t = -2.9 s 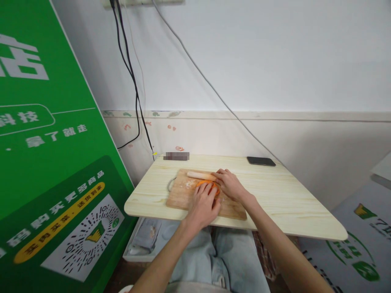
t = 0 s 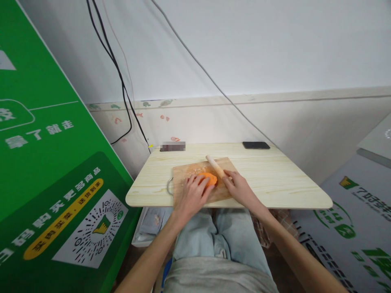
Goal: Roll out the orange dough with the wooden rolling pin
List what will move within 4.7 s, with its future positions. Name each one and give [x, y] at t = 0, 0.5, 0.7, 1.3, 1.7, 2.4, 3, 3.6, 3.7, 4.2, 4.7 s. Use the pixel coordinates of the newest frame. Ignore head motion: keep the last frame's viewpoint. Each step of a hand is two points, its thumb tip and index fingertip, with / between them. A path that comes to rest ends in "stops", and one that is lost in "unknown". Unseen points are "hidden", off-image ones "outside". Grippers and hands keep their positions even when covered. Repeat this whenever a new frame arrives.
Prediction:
right hand: [223, 177]/[221, 172] [224, 180]/[221, 173] [220, 181]/[218, 173] [216, 183]/[217, 174] [217, 183]/[218, 175] [225, 180]/[225, 181] [220, 182]/[220, 177] [220, 181]/[218, 180] [220, 181]/[219, 181] [219, 181]/[218, 181] [223, 182]/[222, 176]

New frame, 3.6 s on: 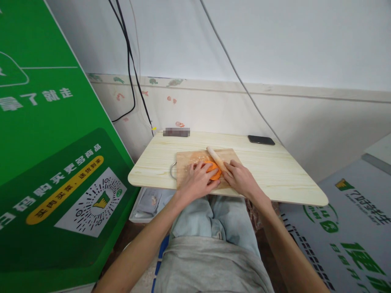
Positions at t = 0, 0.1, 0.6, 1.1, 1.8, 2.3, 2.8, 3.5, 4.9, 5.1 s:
left hand: [219, 180]/[219, 173] [219, 180]/[219, 173] [218, 179]/[218, 175] [217, 179]/[214, 165] [214, 177]/[212, 166] [216, 177]/[216, 169] [216, 177]/[215, 169] [214, 178]/[214, 169] [214, 174]/[200, 161] [212, 175]/[201, 161]
right hand: [225, 170]/[223, 169] [225, 170]/[223, 170] [224, 171]/[222, 170] [228, 171]/[227, 166] [223, 168]/[221, 162] [223, 167]/[218, 161] [221, 166]/[216, 160] [222, 167]/[218, 165] [224, 166]/[221, 160] [224, 166]/[220, 160]

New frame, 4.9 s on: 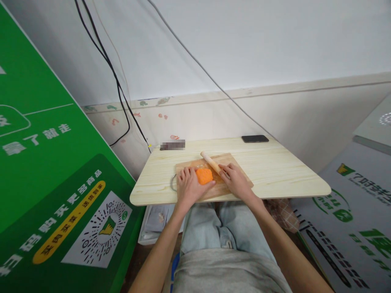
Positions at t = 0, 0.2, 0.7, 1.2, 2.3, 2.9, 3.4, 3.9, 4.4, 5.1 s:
wooden rolling pin: [214, 164] [214, 165] [209, 163] [205, 164] [203, 166] [206, 164] [208, 163] [206, 163] [206, 163] [203, 164]
left hand: [212, 181]/[197, 170] [211, 182]/[198, 169] [214, 181]/[198, 171] [214, 184]/[211, 176] [213, 184]/[211, 178] [212, 184]/[212, 178] [212, 184]/[212, 177] [210, 188]/[212, 172] [216, 187]/[208, 171] [216, 185]/[211, 174]
right hand: [221, 171]/[218, 166] [221, 171]/[217, 166] [216, 170]/[214, 164] [216, 167]/[211, 162] [217, 168]/[207, 164] [217, 171]/[209, 167] [216, 177]/[211, 166] [225, 169]/[217, 160] [222, 168]/[217, 160] [217, 169]/[213, 162]

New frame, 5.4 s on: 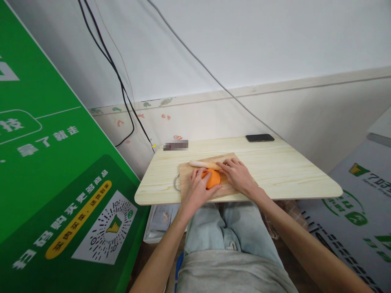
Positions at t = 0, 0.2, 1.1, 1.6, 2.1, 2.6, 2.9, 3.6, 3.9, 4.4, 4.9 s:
wooden rolling pin: [206, 164] [207, 165] [208, 166] [215, 161] [211, 161] [207, 162] stops
left hand: [220, 185]/[214, 175] [220, 185]/[215, 176] [219, 184]/[214, 175] [214, 186]/[213, 171] [220, 185]/[212, 173] [218, 185]/[212, 168] [216, 184]/[211, 166] [217, 183]/[214, 172] stops

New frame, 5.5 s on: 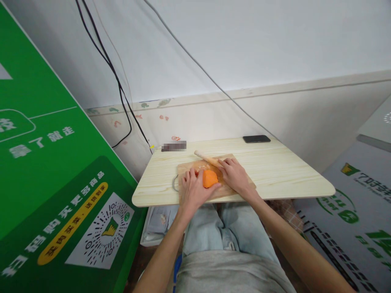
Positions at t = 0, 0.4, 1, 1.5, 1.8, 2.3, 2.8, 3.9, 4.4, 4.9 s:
wooden rolling pin: [211, 161] [206, 163] [205, 164] [206, 164] [209, 162] [208, 164] [205, 164] [202, 165] stops
left hand: [217, 182]/[205, 172] [213, 183]/[210, 172] [214, 184]/[212, 175] [213, 185]/[212, 175] [211, 181]/[206, 170] [214, 181]/[211, 173] [213, 181]/[212, 175] [211, 181]/[207, 175] [210, 182]/[207, 176] [206, 179]/[203, 170]
right hand: [221, 167]/[218, 160] [218, 168]/[214, 163] [217, 169]/[214, 171] [216, 169]/[214, 167] [218, 168]/[215, 163] [217, 169]/[214, 165] [216, 169]/[212, 170] [214, 173]/[207, 169] stops

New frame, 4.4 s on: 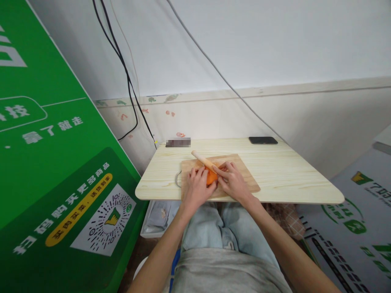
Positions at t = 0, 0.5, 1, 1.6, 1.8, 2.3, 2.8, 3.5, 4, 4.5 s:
orange dough: [211, 177] [208, 175] [208, 174] [211, 176] [212, 178] [219, 175] stops
wooden rolling pin: [207, 163] [206, 162] [208, 161] [210, 163] [216, 160] [216, 160] [215, 160] stops
left hand: [213, 180]/[211, 175] [209, 177]/[207, 168] [206, 180]/[205, 165] [215, 185]/[207, 170] [215, 186]/[209, 171] [225, 183]/[219, 171] [225, 183]/[222, 172] stops
right hand: [219, 175]/[210, 167] [217, 173]/[211, 166] [224, 166]/[219, 157] [222, 170]/[218, 162] [225, 167]/[220, 161] [227, 165]/[220, 161] [227, 165]/[221, 162] [226, 164]/[220, 164] [226, 167]/[221, 166] [225, 165]/[219, 163]

